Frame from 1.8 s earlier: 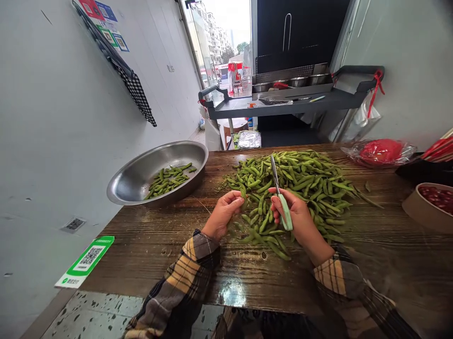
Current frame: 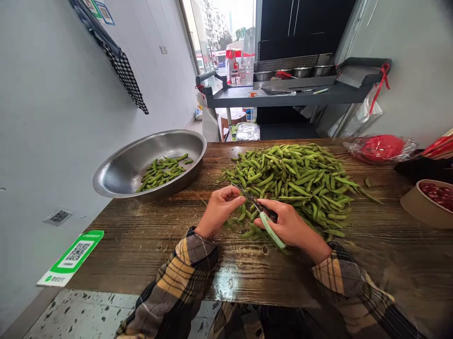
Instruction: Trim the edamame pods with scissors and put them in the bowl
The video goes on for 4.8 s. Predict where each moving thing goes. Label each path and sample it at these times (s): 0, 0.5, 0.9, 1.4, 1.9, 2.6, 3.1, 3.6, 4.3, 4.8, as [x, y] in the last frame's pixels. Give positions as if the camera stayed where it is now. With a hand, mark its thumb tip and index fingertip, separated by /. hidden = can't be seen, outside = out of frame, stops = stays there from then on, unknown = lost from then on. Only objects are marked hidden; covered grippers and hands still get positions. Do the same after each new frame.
scissors with mint green handles: [261, 213] [259, 213] [261, 206] [263, 206] [263, 204] [260, 205] [267, 200] [273, 194] [264, 210] [262, 211]
handful of green edamame pods: [241, 193] [237, 195] [233, 191] [237, 189] [239, 189] [231, 189] [227, 191] [246, 204] [238, 190] [234, 196]
left hand: [248, 199]/[244, 200] [246, 199]/[241, 201] [235, 187]/[231, 190] [236, 188]/[232, 189] [239, 189]/[234, 194] [227, 184]/[226, 193] [224, 184]/[222, 188] [260, 206]/[257, 210] [242, 191]/[241, 194] [246, 197]/[244, 202]
right hand: [256, 221]/[254, 203] [256, 221]/[253, 206] [257, 214]/[255, 201] [258, 216]/[257, 199] [258, 212]/[257, 198] [248, 220]/[250, 206] [256, 216]/[256, 201] [264, 209]/[262, 191] [258, 223]/[256, 199] [257, 225]/[254, 202]

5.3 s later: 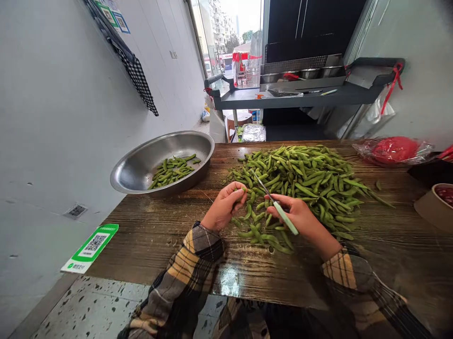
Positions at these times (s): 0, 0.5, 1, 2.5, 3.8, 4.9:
scissors with mint green handles: [275, 203] [275, 200] [275, 201] [267, 211] [268, 208] [276, 199]
handful of green edamame pods: [245, 190] [245, 195] [245, 199] [244, 195] [244, 192] hidden
left hand: [247, 192]/[245, 194] [253, 207]/[246, 209] [250, 204]/[246, 205] [255, 199]/[250, 202] [249, 193]/[243, 195] [254, 211]/[250, 211]
right hand: [266, 211]/[263, 200] [269, 207]/[266, 197] [268, 209]/[266, 197] [263, 220]/[261, 201] [262, 219]/[261, 201] [269, 205]/[266, 195]

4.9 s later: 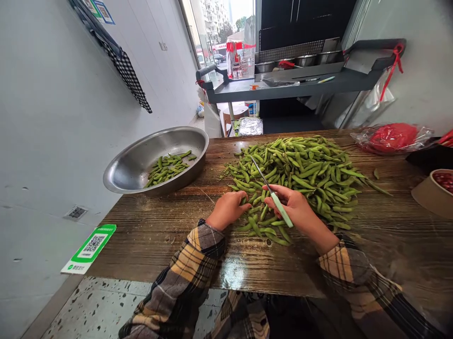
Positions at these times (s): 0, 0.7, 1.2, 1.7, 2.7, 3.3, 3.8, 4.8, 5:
scissors with mint green handles: [272, 193] [280, 185] [275, 190] [265, 202] [265, 201] [267, 200] [267, 199] [274, 193] [272, 193]
handful of green edamame pods: hidden [252, 202] [254, 201] [234, 188] [234, 188] [229, 186] [231, 185] [238, 197] [234, 184]
left hand: [251, 206]/[247, 206] [265, 208]/[259, 208] [265, 206]/[259, 208] [247, 187]/[245, 189] [248, 190]/[244, 190] [240, 184]/[234, 184] [241, 184]/[237, 184] [243, 204]/[243, 203] [239, 189]/[235, 190]
right hand: [265, 199]/[262, 189] [268, 197]/[268, 183] [265, 205]/[262, 185] [260, 213]/[258, 192] [260, 210]/[258, 193] [260, 210]/[260, 192] [260, 208]/[259, 193] [265, 198]/[265, 188] [265, 201]/[263, 187]

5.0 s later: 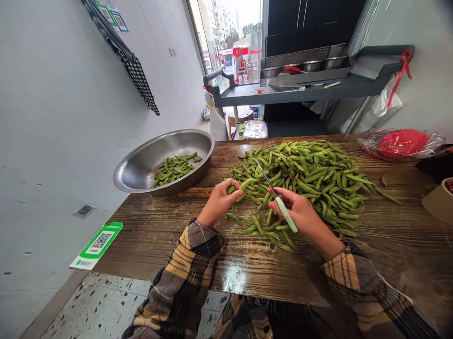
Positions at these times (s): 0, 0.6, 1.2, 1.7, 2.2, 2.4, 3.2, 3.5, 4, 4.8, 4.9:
scissors with mint green handles: [277, 197] [276, 203] [270, 208] [271, 205] [272, 205] [274, 202] [273, 197] [282, 191] [283, 192] [275, 198] [274, 200]
handful of green edamame pods: [239, 186] [245, 188] [240, 193] [238, 192] [239, 187] [241, 190] [236, 187] [176, 138] hidden hidden hidden
left hand: [243, 192]/[239, 193] [252, 194]/[246, 195] [252, 193]/[249, 197] [246, 187]/[242, 190] [241, 184]/[236, 185] [245, 187]/[240, 188] [234, 178]/[230, 182] [182, 135]/[179, 137] [248, 193]/[247, 190] [249, 191]/[250, 189] [249, 192]/[251, 185]
right hand: [269, 204]/[267, 190] [265, 210]/[264, 195] [262, 216]/[260, 202] [264, 214]/[260, 203] [264, 214]/[260, 200] [265, 210]/[260, 201] [265, 205]/[262, 199] [276, 195]/[270, 190] [274, 196]/[269, 191] [267, 205]/[264, 197] [266, 207]/[263, 198]

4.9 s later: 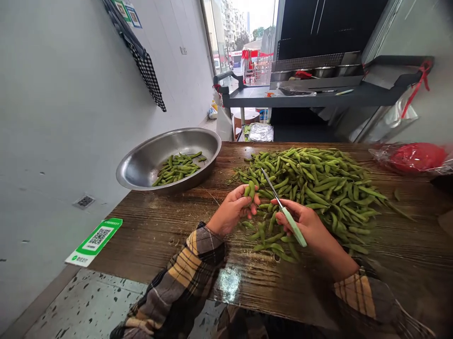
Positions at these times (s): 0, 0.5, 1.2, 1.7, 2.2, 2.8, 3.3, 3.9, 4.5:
scissors with mint green handles: [282, 207] [281, 210] [277, 213] [270, 212] [281, 201] [290, 197] [281, 212] [275, 215] [276, 213]
handful of green edamame pods: [251, 190] [248, 190] [256, 197] [254, 194] [263, 202] [270, 212] [254, 200] [251, 200] [239, 188]
left hand: [256, 198]/[259, 190] [256, 196]/[252, 195] [263, 199]/[262, 204] [261, 194]/[263, 202] [271, 207]/[267, 211] [273, 209]/[277, 209] [265, 203]/[265, 204] [261, 200]/[259, 207] [241, 187]/[237, 186]
right hand: [274, 215]/[270, 204] [273, 217]/[270, 204] [268, 223]/[267, 206] [265, 221]/[263, 203] [269, 211]/[270, 196] [278, 210]/[278, 193] [274, 220]/[273, 198] [271, 224]/[268, 205] [270, 221]/[270, 203]

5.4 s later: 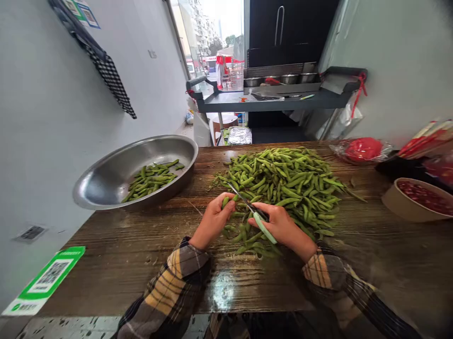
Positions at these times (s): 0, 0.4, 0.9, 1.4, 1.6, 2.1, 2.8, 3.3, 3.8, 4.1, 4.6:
scissors with mint green handles: [253, 212] [260, 205] [257, 210] [252, 218] [253, 215] [254, 214] [263, 199] [260, 196] [260, 197] [263, 199] [258, 213]
handful of green edamame pods: [229, 201] [225, 205] [221, 198] [221, 196] [227, 199] [225, 201] [150, 160] hidden hidden hidden hidden
handful of green edamame pods: hidden hidden hidden hidden hidden hidden hidden hidden [240, 196] [238, 188] [229, 195]
left hand: [239, 201]/[239, 202] [224, 195]/[227, 197] [215, 189]/[218, 191] [222, 192]/[221, 192] [228, 196]/[226, 195] [234, 203]/[230, 199] [158, 164]/[151, 155] [223, 212]/[216, 214] [243, 204]/[242, 198] [241, 190]/[237, 195] [235, 195]/[235, 203]
right hand: [249, 221]/[246, 208] [252, 212]/[250, 203] [250, 218]/[248, 207] [247, 232]/[247, 209] [247, 227]/[249, 206] [249, 222]/[250, 207] [256, 205]/[252, 199] [256, 203]/[252, 196] [255, 204]/[252, 197] [255, 208]/[251, 196] [253, 225]/[250, 207]

